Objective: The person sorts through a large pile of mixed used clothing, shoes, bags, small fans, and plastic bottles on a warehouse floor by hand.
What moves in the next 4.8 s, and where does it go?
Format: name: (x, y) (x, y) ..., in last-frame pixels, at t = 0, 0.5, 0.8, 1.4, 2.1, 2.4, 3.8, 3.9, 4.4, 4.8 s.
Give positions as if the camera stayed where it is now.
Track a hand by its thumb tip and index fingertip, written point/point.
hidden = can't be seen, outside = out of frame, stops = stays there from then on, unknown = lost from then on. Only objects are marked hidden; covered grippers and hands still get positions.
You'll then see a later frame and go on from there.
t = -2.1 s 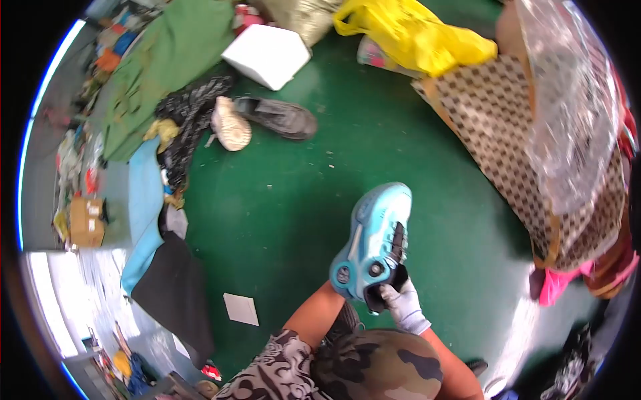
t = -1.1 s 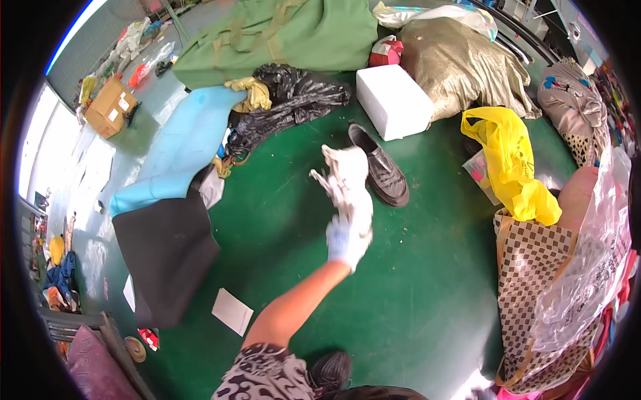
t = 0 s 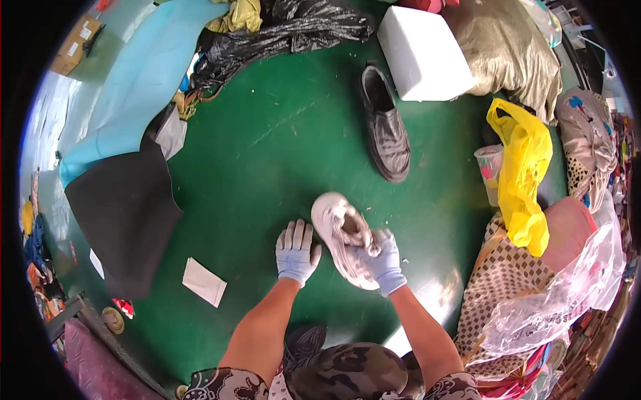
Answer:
white sneaker: (344, 240) (365, 136) (418, 297) hidden hidden hidden hidden hidden hidden hidden
black loafer: (385, 124) (381, 119) (426, 260) hidden hidden hidden hidden hidden hidden hidden
yellow plastic bag: (522, 175) (522, 175) (522, 175) (522, 175) (552, 217) (531, 198) stops
clear plastic cup with flower print: (490, 172) (490, 172) (490, 172) (490, 172) (529, 181) (408, 143) stops
light blue foam mat: (140, 85) (140, 85) (140, 85) (140, 85) (140, 85) (140, 85) (140, 85) (140, 82) (150, 44) (146, 65)
grey and black cap: (169, 133) (169, 133) (169, 133) (169, 133) (169, 133) (169, 133) (169, 133) (161, 125) (122, 86) (149, 116)
white, black and blue sneaker: hidden hidden hidden hidden hidden hidden (181, 52) (181, 52) (181, 52) (195, 52)
left hand: (317, 246)/(309, 226) (318, 247)/(309, 227) (317, 247)/(310, 228) (370, 160)/(358, 138) (373, 158)/(362, 136) (369, 157)/(360, 136) (117, 122)/(109, 121) (168, 133)/(164, 135) (155, 51)/(145, 62) (202, 63)/(171, 79)
right hand: (351, 248)/(362, 232) (352, 135)/(370, 130) (425, 289)/(428, 285) (474, 298)/(478, 286) (534, 192)/(542, 183) (386, 170)/(390, 153) (358, 165)/(371, 154) stops

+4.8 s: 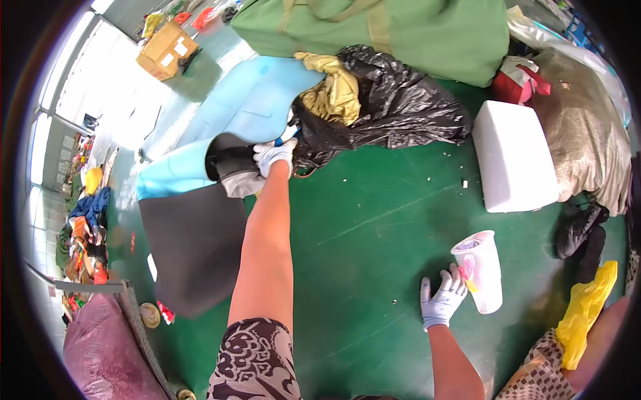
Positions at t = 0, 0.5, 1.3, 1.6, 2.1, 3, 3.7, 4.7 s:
olive yellow cloth: (332, 92) (312, 129) (307, 147) stops
white, black and blue sneaker: (287, 133) (326, 299) (325, 333) (325, 339) stops
black garbage bag: (391, 105) (400, 134) (420, 298) (414, 268) (424, 342) (440, 384) outside (443, 389)
small black and white clip fan: hidden hidden hidden hidden hidden (505, 395) (505, 395) outside
left hand: (295, 138)/(263, 145) (343, 265)/(329, 234) outside/(401, 399) (367, 330)/(400, 319) outside (358, 327)/(355, 308) outside (409, 385)/(416, 370)
right hand: (428, 281)/(445, 271) (426, 282)/(445, 272) (425, 291)/(439, 278) (428, 281)/(434, 272) (437, 333)/(433, 326) outside outside outside

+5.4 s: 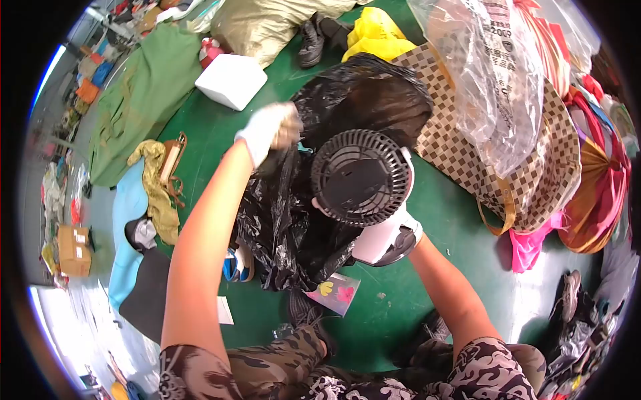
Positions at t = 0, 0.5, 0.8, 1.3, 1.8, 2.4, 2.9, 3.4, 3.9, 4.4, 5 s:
black garbage bag: (306, 190) (318, 212) stops
small black and white clip fan: (365, 190) (376, 178) (374, 158) (366, 136) (345, 120) (346, 151) (392, 128) (415, 117) (423, 115) (389, 86) (405, 116)
left hand: (289, 105)/(296, 112) (336, 149)/(357, 150) (336, 113)/(367, 124) (324, 111)/(355, 106) (290, 82)/(328, 83) (310, 98)/(352, 94) (330, 65)/(377, 80) (364, 96)/(382, 109) (401, 140)/(395, 140) (368, 115)/(382, 116) (362, 118)/(352, 65)
right hand: (377, 205)/(363, 194) (394, 202)/(371, 190) (393, 196)/(391, 178) (386, 184)/(388, 169) (398, 168)/(412, 140) (382, 177)/(394, 132) (400, 157)/(398, 139) (417, 142)/(392, 142) (417, 145)/(402, 136) (416, 144)/(403, 129) (437, 129)/(417, 118)

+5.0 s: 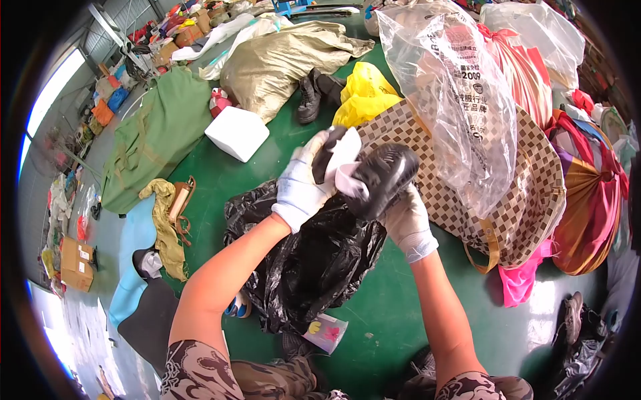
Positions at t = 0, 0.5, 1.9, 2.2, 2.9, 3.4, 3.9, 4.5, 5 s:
small black and white clip fan: (371, 175) (371, 193) (376, 209) (369, 206) (357, 212) (354, 207) (360, 207) (362, 182) (378, 179)
left hand: (336, 178)/(325, 134) (339, 179)/(347, 168) (348, 192)/(323, 146) (348, 191)/(314, 143) (339, 189)/(322, 162) (333, 184)/(312, 149) (340, 187)/(321, 153) (338, 206)/(346, 199) (354, 198)/(361, 211)
right hand: (405, 182)/(389, 173) (410, 182)/(392, 171) (414, 198)/(391, 179) (414, 199)/(390, 172) (408, 207)/(386, 178) unknown

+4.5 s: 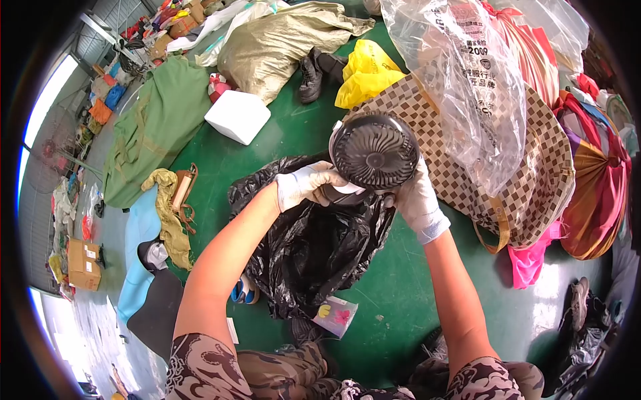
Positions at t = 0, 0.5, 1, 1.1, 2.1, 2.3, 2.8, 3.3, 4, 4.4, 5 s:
small black and white clip fan: (371, 158) (387, 154) (458, 205) (461, 215) (445, 241) (443, 241) (447, 243) (441, 238) (449, 238) stops
left hand: (346, 184)/(354, 176) (363, 174)/(369, 188) (444, 210)/(437, 228) (452, 219)/(445, 240) (426, 222)/(429, 221) (417, 219)/(428, 223) (419, 221)/(444, 224) (411, 227)/(430, 226) (426, 227)/(444, 227) (430, 229)/(437, 226) (420, 234)/(429, 224)
right hand: (418, 151)/(388, 151) (437, 143)/(404, 139) (488, 192)/(467, 198) (488, 201)/(469, 207) (465, 216)/(446, 225) (475, 210)/(448, 229) (484, 214)/(453, 229) (478, 226)/(456, 240) (481, 223)/(467, 241) (480, 228)/(461, 235) (466, 248)/(472, 224)

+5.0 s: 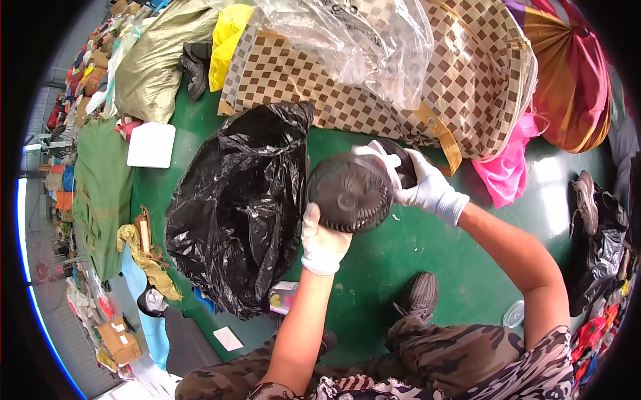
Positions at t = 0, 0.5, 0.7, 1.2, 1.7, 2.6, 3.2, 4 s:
small black and white clip fan: (357, 188) (364, 217) (363, 221) (383, 222) (390, 219) (397, 169) (467, 138) (575, 125)
left hand: (306, 205)/(328, 181) (307, 200)/(332, 183) (307, 199)/(326, 185) (317, 196)/(333, 188) (339, 195)/(357, 186) (347, 180)/(362, 169) (449, 122)/(430, 77) (402, 172)/(402, 164)
right hand: (389, 193)/(394, 156) (396, 194)/(400, 150) (397, 196)/(408, 154) (401, 196)/(408, 165) (406, 198)/(414, 155) (404, 194)/(384, 198) (475, 183)/(458, 186) (563, 148)/(530, 132)

